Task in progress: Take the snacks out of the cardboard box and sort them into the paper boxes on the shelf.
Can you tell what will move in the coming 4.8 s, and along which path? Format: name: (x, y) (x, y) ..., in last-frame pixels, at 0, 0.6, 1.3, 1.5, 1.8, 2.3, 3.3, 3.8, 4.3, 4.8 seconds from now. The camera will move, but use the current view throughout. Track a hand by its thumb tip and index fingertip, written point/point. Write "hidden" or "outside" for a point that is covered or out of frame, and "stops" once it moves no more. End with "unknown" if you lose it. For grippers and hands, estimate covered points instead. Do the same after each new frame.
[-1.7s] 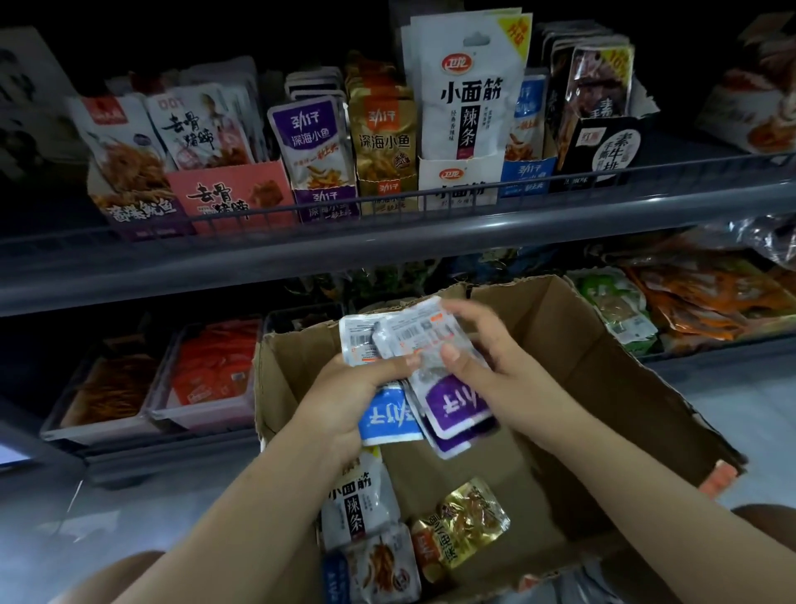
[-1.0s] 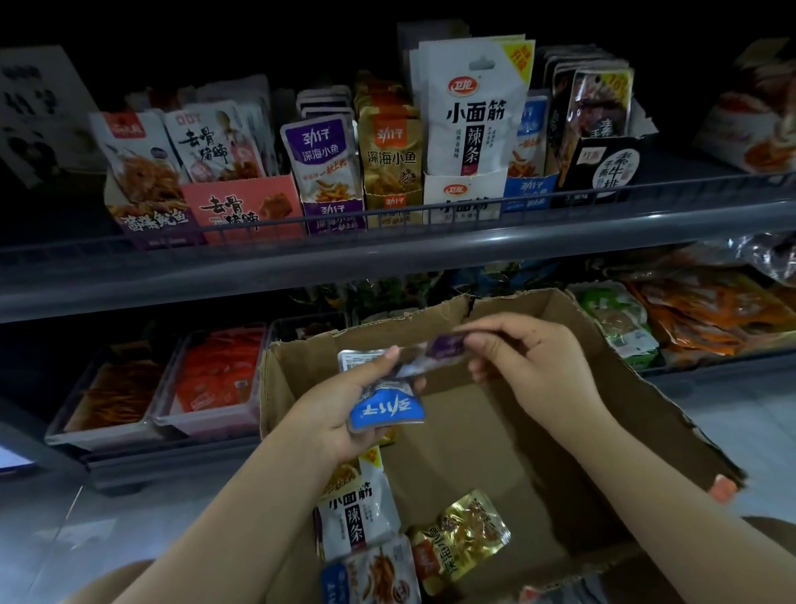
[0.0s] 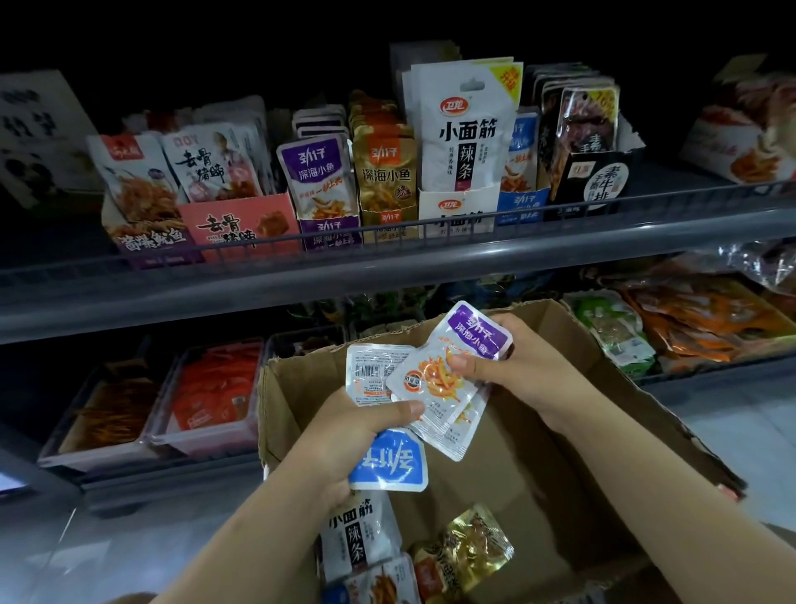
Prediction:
purple-and-white fish snack packets: (450, 374) (443, 360) (410, 338) (395, 305) (376, 326) (353, 252) (308, 153) (301, 169) (317, 164) (319, 181)
blue-and-white fish snack packet: (384, 417) (372, 398) (339, 378) (306, 348) (293, 336) (282, 320) (293, 303) stops
left hand: (427, 417)/(419, 391) (401, 379)/(400, 360) (372, 346)/(367, 339) (332, 310)/(329, 311) (328, 301)/(319, 298) (299, 281)/(296, 285) (292, 268)/(295, 262) stops
right hand: (448, 362)/(464, 335) (450, 358)/(456, 322) (411, 338)/(430, 293) (395, 307)/(412, 249) (375, 326)/(361, 259) (353, 253)/(355, 186) (313, 154)/(320, 88) (317, 174)/(280, 86) (329, 139)/(312, 98) (337, 189)/(304, 131)

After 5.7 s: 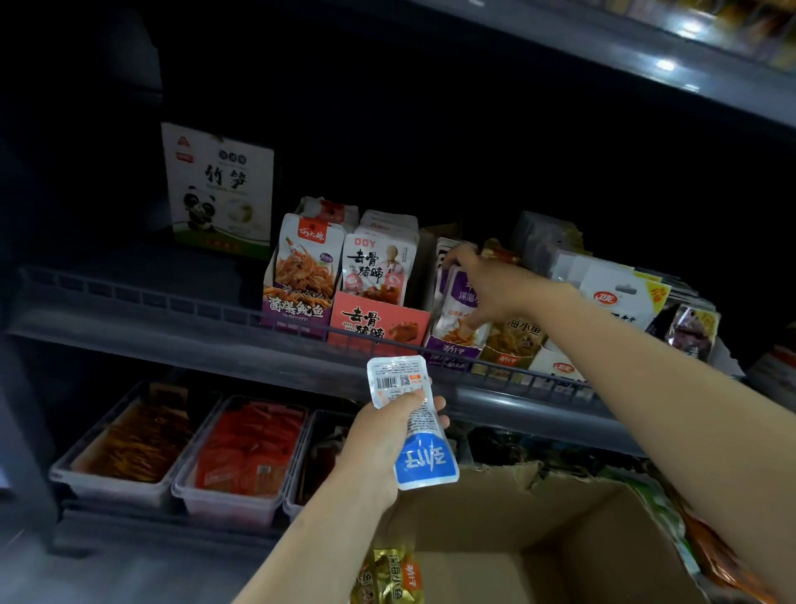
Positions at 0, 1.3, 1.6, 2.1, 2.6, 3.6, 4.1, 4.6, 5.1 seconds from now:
purple-and-white fish snack packets: (460, 309) (459, 305) (456, 310) (453, 310) (454, 308) (467, 333) stops
blue-and-white fish snack packet: (413, 421) (451, 382) (456, 383) (463, 384) (461, 383) (480, 424) (561, 452) (655, 406) (651, 330)
left hand: (427, 393)/(431, 385) (446, 380)/(455, 369) (456, 378)/(458, 371) (459, 379)/(463, 367) (461, 375)/(463, 369) (516, 391)/(517, 389) (619, 437)/(561, 397) (692, 452)/(714, 419) (690, 301)/(695, 307)
right hand: (463, 328)/(445, 253) (454, 322)/(445, 263) (448, 331)/(442, 258) (447, 322)/(441, 248) (443, 325)/(447, 250) (551, 395)/(535, 364) (641, 501)/(646, 436) (718, 453)/(707, 422) (651, 435)/(662, 391)

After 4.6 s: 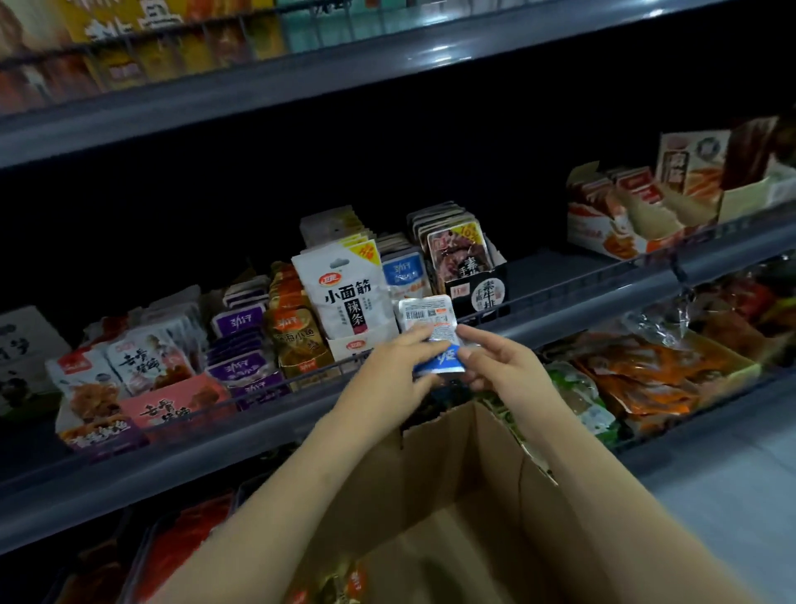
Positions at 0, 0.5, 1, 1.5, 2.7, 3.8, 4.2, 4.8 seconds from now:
blue-and-white fish snack packet: (432, 335) (415, 269) (414, 287) stops
left hand: (438, 367)/(450, 328) (403, 238)/(412, 240) (406, 264)/(396, 258) (431, 233)/(424, 232) outside outside/(334, 597) outside/(379, 602) outside/(393, 595)
right hand: (461, 354)/(455, 330) (442, 359)/(438, 317) (446, 370)/(437, 320) (447, 372)/(437, 321) outside/(510, 562) outside/(480, 565) outside/(478, 583) outside/(451, 564)

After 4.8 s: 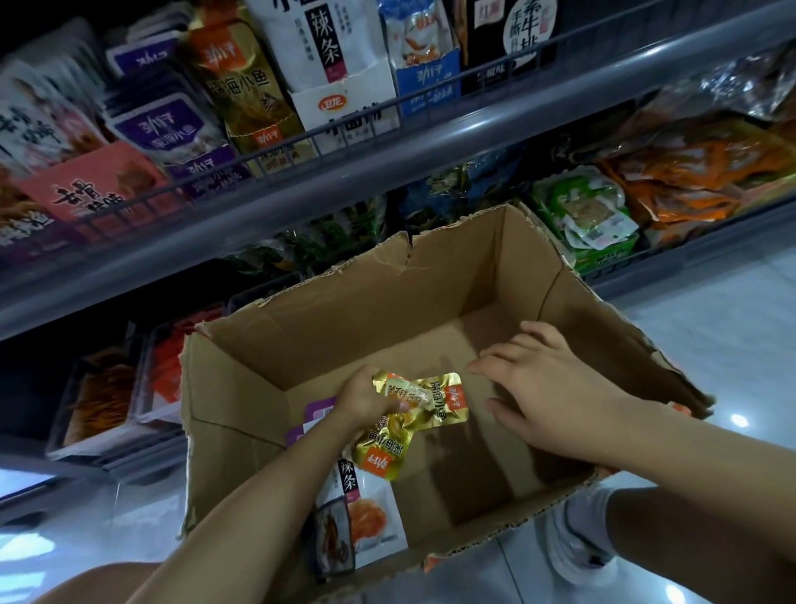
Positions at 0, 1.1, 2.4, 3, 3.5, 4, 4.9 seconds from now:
gold fish snack packets: (400, 417) (347, 309) (380, 288) (380, 295) (407, 287) (384, 328) (377, 332)
left hand: (408, 410)/(390, 385) (321, 320)/(333, 307) (291, 302)/(316, 301) (303, 303)/(363, 304) (303, 295)/(344, 279) (337, 330)/(367, 327) (337, 320)/(377, 321)
right hand: (478, 389)/(452, 354) (368, 302)/(392, 283) (423, 256)/(419, 225) (409, 252)/(409, 223) (439, 245)/(423, 218) (407, 290)/(400, 264) (373, 293)/(370, 252)

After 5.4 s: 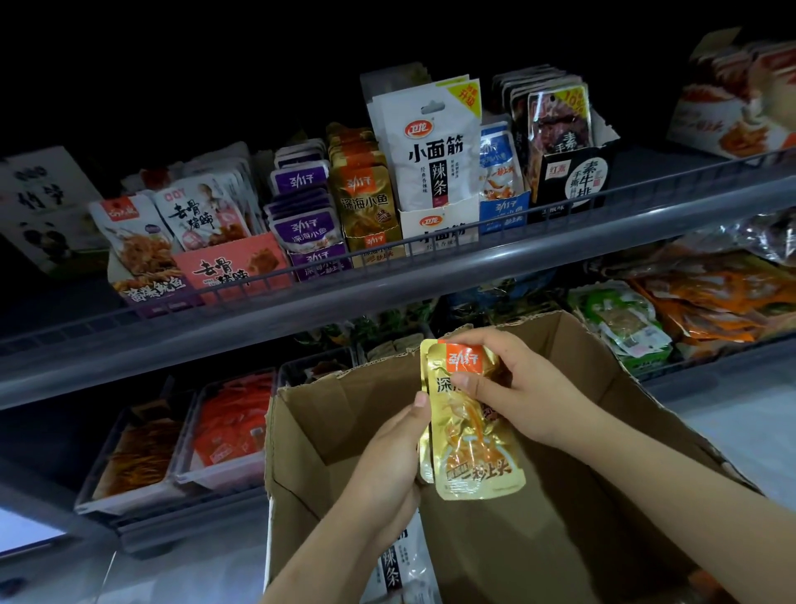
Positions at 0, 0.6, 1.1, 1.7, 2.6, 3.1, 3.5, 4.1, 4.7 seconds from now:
gold fish snack packets: (468, 420) (466, 412) (463, 382) (398, 280) (357, 184) (358, 196) (365, 200) (369, 214) (369, 214)
left hand: (426, 391)/(464, 397) (461, 409)/(477, 405) (456, 376)/(468, 371) (378, 265)/(393, 256) (358, 263)/(354, 211) (361, 271)/(358, 220) (364, 298)/(359, 244) (353, 294)/(352, 242) (398, 534)/(392, 499)
right hand: (449, 373)/(444, 337) (451, 345)/(448, 322) (441, 375)/(455, 313) (396, 280)/(373, 243) (348, 186)/(313, 123) (349, 194)/(319, 136) (353, 214)/(344, 159) (357, 222)/(367, 195) (422, 538)/(410, 489)

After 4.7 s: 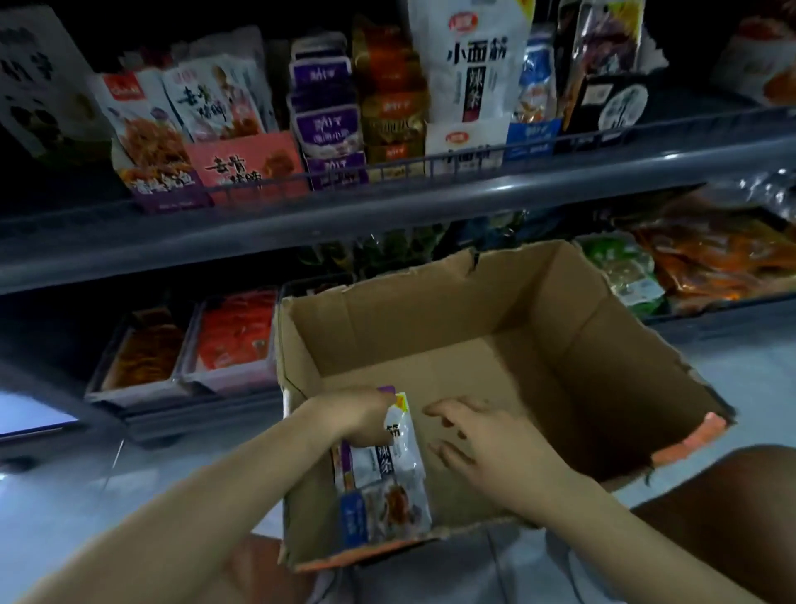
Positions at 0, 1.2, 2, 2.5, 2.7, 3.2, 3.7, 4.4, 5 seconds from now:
blue-and-white fish snack packet: (384, 511) (403, 526) (472, 411) (497, 320) (489, 312) (521, 279) (510, 264) (545, 287) (589, 102)
white gluten strip packet bunched with purple-topped packets: (383, 451) (417, 486) (464, 342) (511, 256) (488, 259) (437, 261) (458, 261) (515, 248) (481, 190)
left hand: (394, 435)/(388, 407) (398, 514)/(399, 474) (451, 387)/(440, 328) (453, 295)/(460, 302) (449, 302)/(461, 300) (439, 292)/(438, 279) (456, 289)/(443, 278) (485, 276)/(479, 269) (461, 231)/(459, 216)
right hand: (422, 432)/(413, 393) (451, 408)/(445, 400) (447, 410)/(451, 393) (484, 327)/(473, 321) (485, 316)/(491, 303) (530, 287)/(536, 288) (497, 299)/(535, 261) (500, 281)/(525, 268) (598, 76)/(615, 75)

